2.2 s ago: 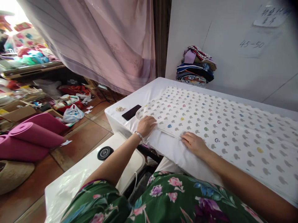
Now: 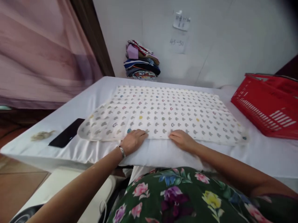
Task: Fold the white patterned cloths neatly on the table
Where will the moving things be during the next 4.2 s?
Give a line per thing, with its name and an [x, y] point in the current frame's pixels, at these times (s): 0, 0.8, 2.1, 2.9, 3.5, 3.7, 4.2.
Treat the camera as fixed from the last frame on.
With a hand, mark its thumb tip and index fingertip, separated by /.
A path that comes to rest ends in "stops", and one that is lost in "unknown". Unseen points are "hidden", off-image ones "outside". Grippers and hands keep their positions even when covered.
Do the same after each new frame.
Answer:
white mushroom-patterned cloth: [162, 113] [168, 108] [168, 106] [168, 105] [167, 106] [167, 107] [165, 108]
left hand: [145, 139]/[149, 137] [170, 137]/[173, 136] [175, 136]/[179, 135] [175, 135]/[179, 136] [175, 136]/[179, 136] [176, 137]/[179, 138] [176, 137]/[177, 139]
right hand: [173, 139]/[168, 139] [202, 139]/[197, 137] [235, 144]/[229, 139] [237, 143]/[234, 144] [247, 138]/[250, 139] [246, 138]/[249, 143] [244, 136]/[246, 141]

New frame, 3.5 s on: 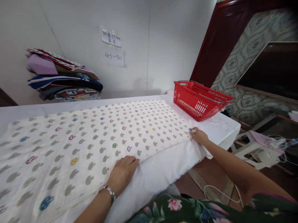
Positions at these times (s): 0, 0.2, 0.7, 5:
white mushroom-patterned cloth: [116, 130] [118, 131] [116, 132] [100, 137]
left hand: [134, 165]/[139, 162] [135, 166]/[139, 164] [135, 167]/[138, 167] outside
right hand: [192, 132]/[193, 131] [191, 131]/[194, 134] [190, 130]/[192, 133] [121, 161]/[110, 165]

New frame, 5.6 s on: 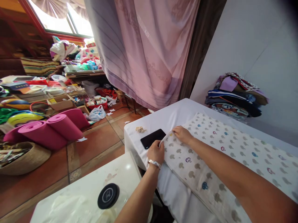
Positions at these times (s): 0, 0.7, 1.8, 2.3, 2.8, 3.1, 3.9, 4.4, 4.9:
white mushroom-patterned cloth: [247, 161] [239, 154] [250, 151] [250, 151] [257, 151] [259, 163] outside outside outside
left hand: [162, 142]/[162, 143] [161, 142]/[162, 143] [162, 141]/[161, 142] [162, 141]/[160, 142] [162, 140]/[160, 141] [161, 140]/[159, 139] [199, 143]/[194, 131] [297, 213]/[287, 202] outside
right hand: [175, 133]/[171, 133] [173, 131]/[170, 132] [190, 123]/[186, 123] [187, 123]/[186, 124] [187, 123]/[185, 124] [185, 130]/[181, 125] [207, 152]/[205, 149] unknown

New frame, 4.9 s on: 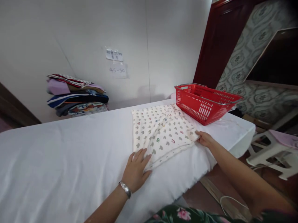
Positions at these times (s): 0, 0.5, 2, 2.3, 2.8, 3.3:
white mushroom-patterned cloth: [163, 133] [160, 134] [161, 135] [158, 128] [125, 120] [84, 65]
left hand: [147, 169]/[150, 156] [142, 167]/[142, 159] [133, 171]/[137, 154] [125, 155]/[128, 144] outside unknown
right hand: [194, 132]/[194, 131] [188, 119]/[187, 117] [192, 134]/[194, 131] [191, 117]/[192, 112] [188, 70]/[189, 61] [149, 20]/[152, 19]

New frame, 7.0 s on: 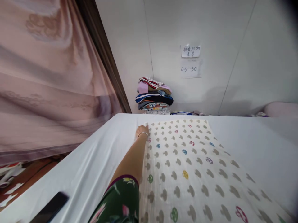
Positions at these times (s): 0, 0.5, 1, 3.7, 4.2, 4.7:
white mushroom-patterned cloth: [186, 161] [186, 162] [185, 163] hidden [214, 80] [196, 163]

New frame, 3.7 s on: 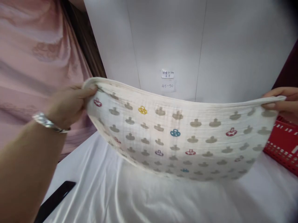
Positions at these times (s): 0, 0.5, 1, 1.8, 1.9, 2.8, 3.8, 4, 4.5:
white mushroom-patterned cloth: [175, 139] [165, 98] [165, 141] [165, 147] [164, 148] [166, 146] [164, 147] [163, 147] [169, 149]
left hand: [98, 89]/[103, 94] [116, 62]/[118, 65] [127, 160]/[127, 160] [177, 168]/[179, 166] [200, 172]/[200, 170] [217, 173]/[218, 176] [217, 183]/[218, 178] [215, 179]/[217, 180] [182, 181]/[182, 179]
right hand: [264, 99]/[256, 104] [236, 59]/[234, 64] [211, 163]/[210, 162] [219, 175]/[216, 169] [221, 177]/[218, 171] [221, 176]/[218, 168] [221, 177]/[217, 168] [221, 177]/[218, 169] [211, 194]/[203, 175]

